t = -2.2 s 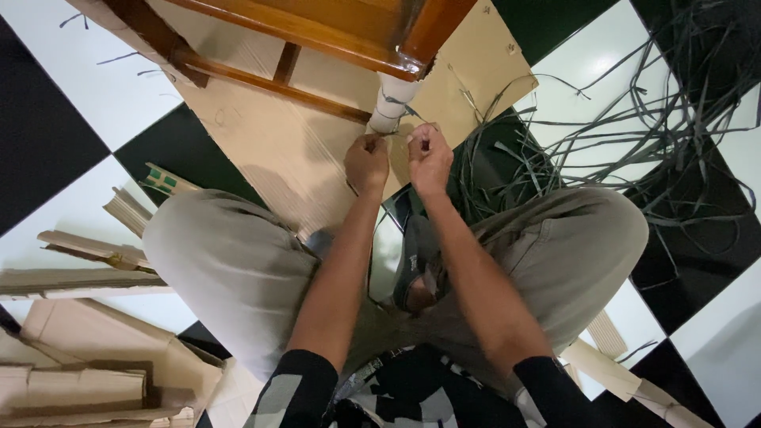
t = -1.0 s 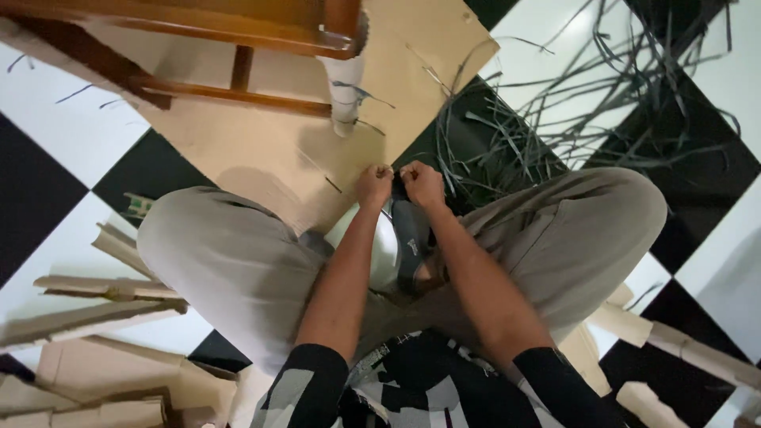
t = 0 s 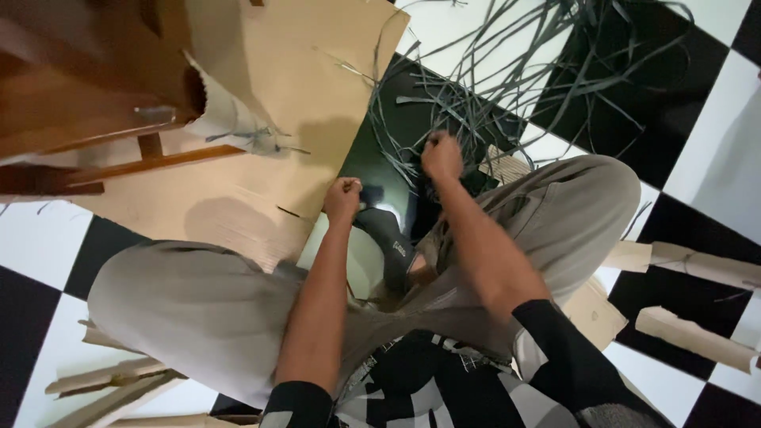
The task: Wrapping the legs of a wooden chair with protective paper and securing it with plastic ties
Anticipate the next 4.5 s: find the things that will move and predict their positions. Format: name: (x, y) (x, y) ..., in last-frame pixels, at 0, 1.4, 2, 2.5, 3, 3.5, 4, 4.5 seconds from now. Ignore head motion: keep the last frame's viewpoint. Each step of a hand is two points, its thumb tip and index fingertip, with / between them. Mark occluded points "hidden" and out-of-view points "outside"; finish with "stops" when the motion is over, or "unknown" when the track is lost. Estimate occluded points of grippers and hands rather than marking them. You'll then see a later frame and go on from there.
dark plastic tie strip: (438, 134) (341, 147) (321, 165) (306, 179) (278, 171) (290, 169) (273, 181) (282, 163)
left hand: (358, 185)/(357, 184) (349, 161)/(347, 166) (338, 169)/(337, 174) (282, 180)/(284, 182) (253, 184)/(250, 179) (270, 183)/(269, 162) (249, 189)/(248, 193) (271, 184)/(273, 187)
right hand: (429, 145)/(433, 140) (362, 183)/(355, 177) (344, 186)/(343, 173) (338, 174)/(339, 178) (325, 141)/(340, 152) (315, 131)/(300, 137) (303, 144)/(296, 148) (312, 149)/(321, 155)

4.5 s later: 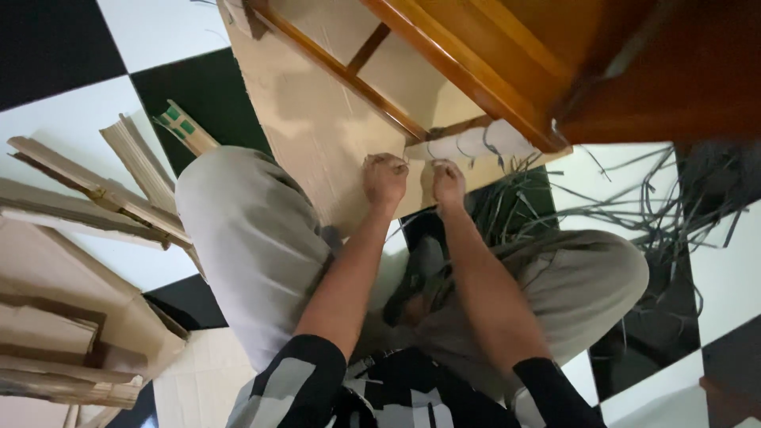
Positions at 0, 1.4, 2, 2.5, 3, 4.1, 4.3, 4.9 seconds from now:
left hand: (404, 167)/(402, 170) (422, 180)/(423, 174) (425, 170)/(423, 164) (422, 171)/(420, 164) (423, 177)/(423, 173) (431, 152)/(429, 154) (430, 156)/(432, 158) (427, 165)/(429, 162)
right hand: (447, 168)/(451, 179) (431, 164)/(430, 159) (435, 181)/(435, 180) (441, 173)/(440, 173) (435, 161)/(434, 159) (437, 165)/(440, 169) (437, 165)/(436, 164) (437, 169)/(432, 166)

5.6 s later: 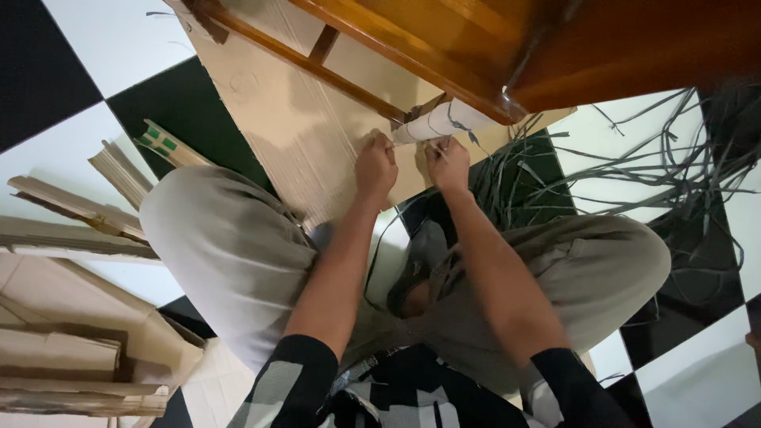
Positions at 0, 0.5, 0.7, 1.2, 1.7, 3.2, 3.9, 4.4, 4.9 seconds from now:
left hand: (388, 149)/(389, 149) (398, 151)/(398, 150) (415, 159)/(412, 156) (413, 159)/(412, 154) (411, 162)/(413, 155) (408, 139)/(407, 143) (409, 145)/(404, 148) (410, 146)/(407, 148) (405, 145)/(399, 147)
right hand: (428, 145)/(436, 150) (438, 141)/(443, 145) (436, 150)/(433, 157) (420, 160)/(416, 157) (424, 145)/(421, 147) (414, 148)/(412, 155) (417, 151)/(414, 151) (415, 156)/(414, 154) (418, 153)/(417, 156)

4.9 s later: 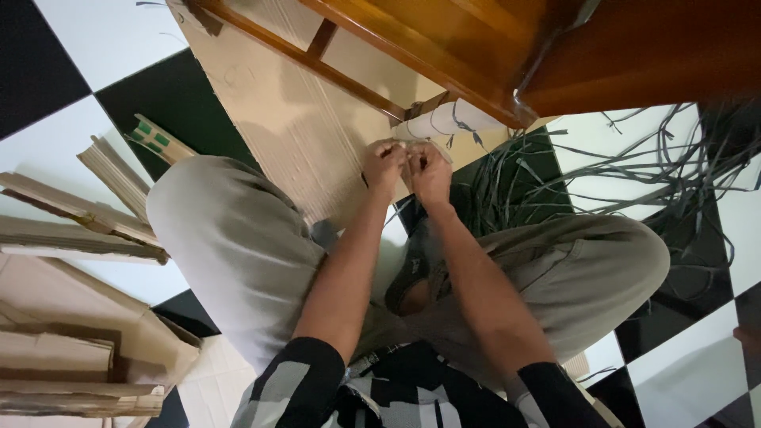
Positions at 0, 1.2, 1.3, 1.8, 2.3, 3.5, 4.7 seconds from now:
left hand: (402, 146)/(396, 148) (383, 140)/(380, 141) (381, 138)/(378, 142) (383, 146)/(378, 148) (398, 165)/(394, 163) (426, 185)/(423, 188) (432, 208)/(430, 202)
right hand: (415, 154)/(415, 157) (427, 156)/(431, 161) (427, 158)/(431, 165) (430, 173)/(432, 175) (447, 183)/(446, 186) (453, 210)/(457, 206) (464, 191)/(463, 191)

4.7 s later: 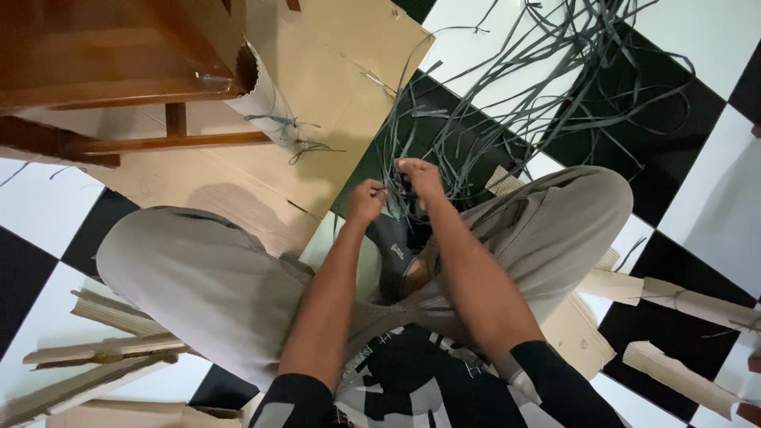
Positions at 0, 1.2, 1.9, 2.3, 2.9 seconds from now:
dark plastic tie strip: (391, 181) (364, 137) (381, 169) (374, 108) (245, 114)
left hand: (384, 193)/(382, 188) (328, 160)/(329, 158) (372, 176)/(370, 178) (340, 168)/(340, 172) (2, 104)/outside
right hand: (399, 163)/(401, 162) (405, 159)/(408, 163) (390, 152)/(380, 152) (378, 123)/(373, 136) (208, 0)/outside

